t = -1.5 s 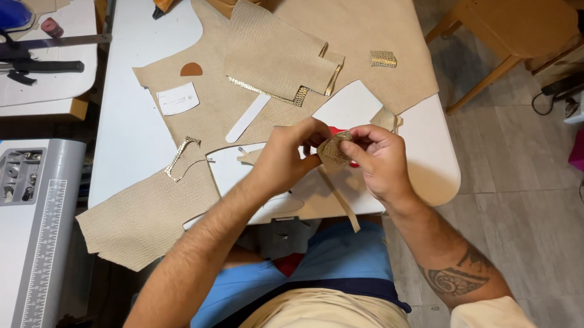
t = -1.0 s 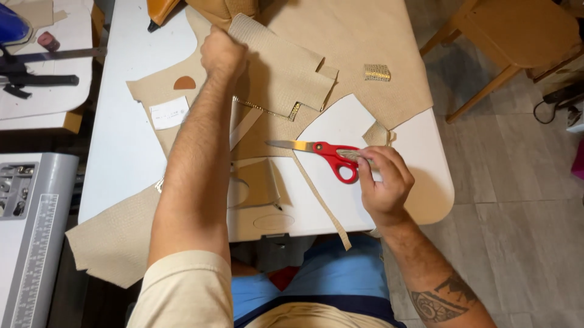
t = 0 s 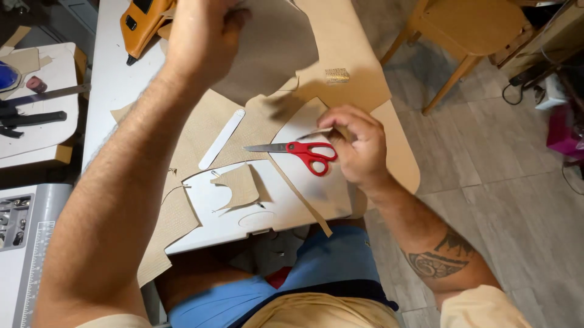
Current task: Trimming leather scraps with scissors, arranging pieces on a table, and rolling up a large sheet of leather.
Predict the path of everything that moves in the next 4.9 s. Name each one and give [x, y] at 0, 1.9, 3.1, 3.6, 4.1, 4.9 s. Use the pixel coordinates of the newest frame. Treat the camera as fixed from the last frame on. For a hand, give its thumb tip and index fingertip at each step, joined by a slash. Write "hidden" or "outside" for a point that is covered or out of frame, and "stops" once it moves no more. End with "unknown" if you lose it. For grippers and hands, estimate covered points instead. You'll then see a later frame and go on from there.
small leather scrap with a long tail: [319, 135] [255, 77] [255, 77] [255, 77] hidden hidden
small square gold leather scrap: [337, 76] [337, 76] [339, 75] [271, 84] [224, 208] hidden
gold leather scrap with a curved cutout: [239, 187] [239, 187] [161, 202] [193, 206] [220, 212] [230, 210]
left hand: [242, 15]/[231, 14] [193, 181]/[178, 156] [148, 209]/[152, 204] [182, 215]/[162, 203] [229, 216]/[218, 210] [217, 202]/[214, 194]

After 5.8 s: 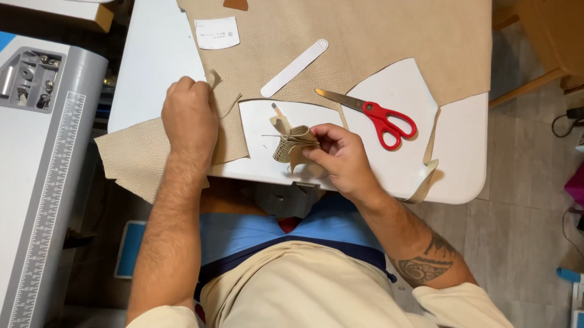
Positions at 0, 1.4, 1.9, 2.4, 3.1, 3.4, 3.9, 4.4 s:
gold leather scrap with a curved cutout: [295, 144] hidden outside stops
thin bent gold leather trimming: [213, 82] hidden hidden outside stops
long white rounded template: [295, 67] [295, 67] [295, 67] [286, 82] [273, 35] [252, 33] [303, 46] [309, 50]
white printed card template: [217, 33] [217, 33] [217, 33] [217, 33] [228, 39] [233, 40] [290, 64] [296, 67]
brown half-circle leather piece: [235, 4] [235, 4] [235, 4] [235, 4] [235, 4] [235, 4] outside outside
right hand: [303, 149]/[306, 132] [341, 160]/[344, 152] [351, 163]/[351, 158] [305, 76]/[289, 60] [273, 57]/[277, 54] [247, 56]/[252, 52] [296, 65]/[301, 34] [302, 69]/[304, 49]

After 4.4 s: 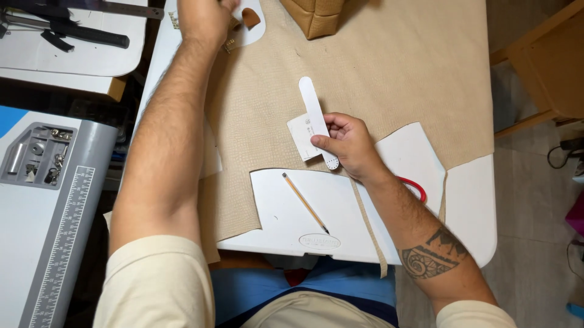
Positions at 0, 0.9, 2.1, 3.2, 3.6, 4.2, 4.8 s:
large gold leather sheet with beige back: [383, 59] [383, 59] [383, 59] [313, 123] [321, 111] [391, 80] [392, 94]
long white rounded template: [318, 122] [117, 196] hidden hidden [19, 223] stops
white printed card template: [305, 137] [137, 207] hidden hidden hidden [15, 234] [15, 234]
red-handled scissors: [409, 186] [409, 186] [409, 186] [409, 186] [389, 184] [452, 216] [174, 215]
thin yellow pen: [306, 203] [306, 203] [306, 203] [435, 227] [392, 183] [452, 208] [225, 198]
left hand: [240, 11]/[239, 15] [132, 201]/[126, 191] [162, 282]/[130, 239] [206, 263]/[244, 229] [231, 223]/[221, 221] [291, 143]/[297, 129] [181, 200]/[183, 191]
right hand: [311, 140]/[312, 120] [303, 228]/[297, 208] [382, 233]/[389, 229] [439, 238]/[445, 237] [390, 201]/[399, 176] [445, 231]/[452, 212] [250, 222]/[242, 203]

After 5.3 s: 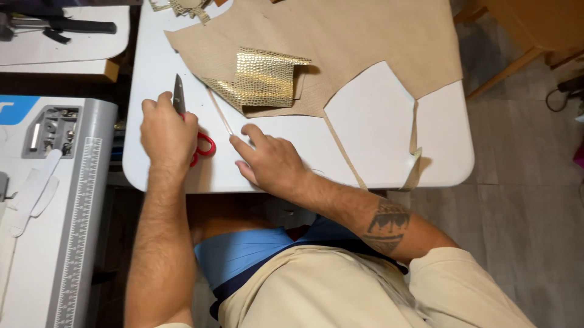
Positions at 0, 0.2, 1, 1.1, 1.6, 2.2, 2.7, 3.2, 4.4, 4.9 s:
large gold leather sheet with beige back: [347, 32] [347, 32] [347, 25] [347, 5] [329, 2] stops
red-handled scissors: [186, 123] [196, 133] [192, 138] stops
left hand: [184, 118]/[168, 96] [190, 119]/[177, 86] [299, 56]/[301, 56] [297, 34]/[315, 19] [283, 18]/outside [284, 17]/[274, 0] [285, 17]/[275, 1] [283, 18]/[275, 2] [253, 67]/[285, 64] [314, 91]/[311, 98]
right hand: [240, 161]/[231, 138] [302, 170]/[299, 150] outside outside outside outside outside outside [411, 147]/[407, 144] [343, 78]/[359, 50]

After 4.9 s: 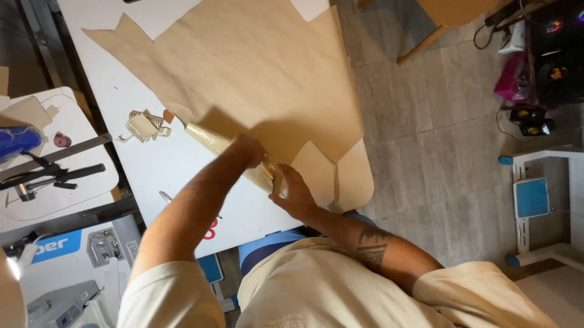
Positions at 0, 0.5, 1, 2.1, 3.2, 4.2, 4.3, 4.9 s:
large gold leather sheet with beige back: [251, 82] [258, 86] [267, 89] [357, 182] [318, 242] [348, 240] [349, 246] [326, 243]
left hand: [259, 157]/[259, 159] [248, 178]/[273, 148] [283, 129]/[287, 123] [390, 205]/[362, 207] [301, 270]/[310, 231] [352, 267]/[334, 241] [353, 258]/[324, 253] [320, 232]/[315, 227]
right hand: [271, 196]/[277, 167] [280, 151]/[280, 149] [289, 140]/[293, 133] [408, 209]/[398, 192] [346, 260]/[352, 236] [360, 234]/[364, 238] [359, 242]/[362, 237] [345, 244]/[343, 233]

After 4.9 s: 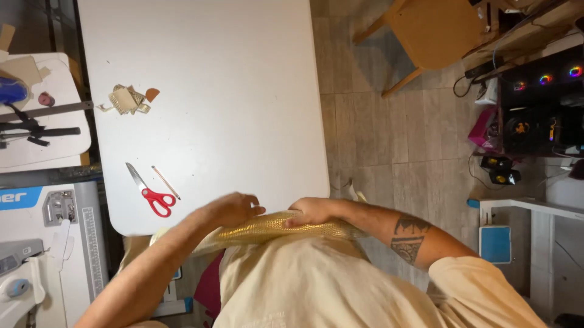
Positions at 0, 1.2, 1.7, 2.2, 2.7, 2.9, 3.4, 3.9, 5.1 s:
large gold leather sheet with beige back: [269, 227] [361, 124] [529, 149] outside [516, 76] [518, 9] outside outside hidden
left hand: [259, 208]/[258, 206] [287, 212]/[310, 188] [362, 220]/[354, 211] [440, 228]/[438, 231] [535, 92]/[513, 96] outside outside outside [404, 78]/[393, 87]
right hand: [282, 226]/[288, 221] [392, 106]/[361, 95] [580, 138]/[547, 122] outside [494, 103]/[486, 94] [505, 32]/[484, 27] outside outside [359, 30]/[361, 36]

